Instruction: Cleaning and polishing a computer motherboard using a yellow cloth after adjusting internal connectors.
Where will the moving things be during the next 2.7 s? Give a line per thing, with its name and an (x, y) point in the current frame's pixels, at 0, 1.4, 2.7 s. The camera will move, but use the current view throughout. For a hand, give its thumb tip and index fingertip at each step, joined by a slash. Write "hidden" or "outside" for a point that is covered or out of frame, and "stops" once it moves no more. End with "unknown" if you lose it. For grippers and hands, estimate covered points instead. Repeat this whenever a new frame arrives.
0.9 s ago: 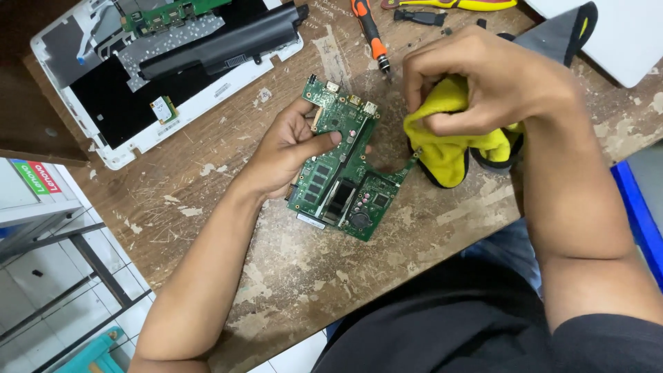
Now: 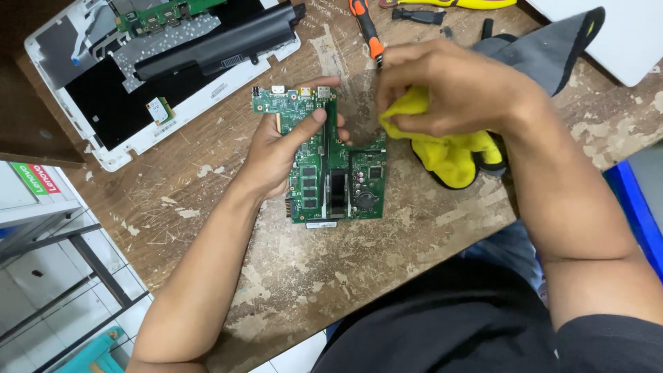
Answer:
yellow and grey cleaning cloth: (456, 137) (432, 142) (412, 157)
left hand: (325, 118)/(329, 100) (329, 128)/(301, 141) (316, 120)/(309, 128)
right hand: (393, 122)/(384, 113) (359, 134)/(363, 122) (326, 132)/(361, 140)

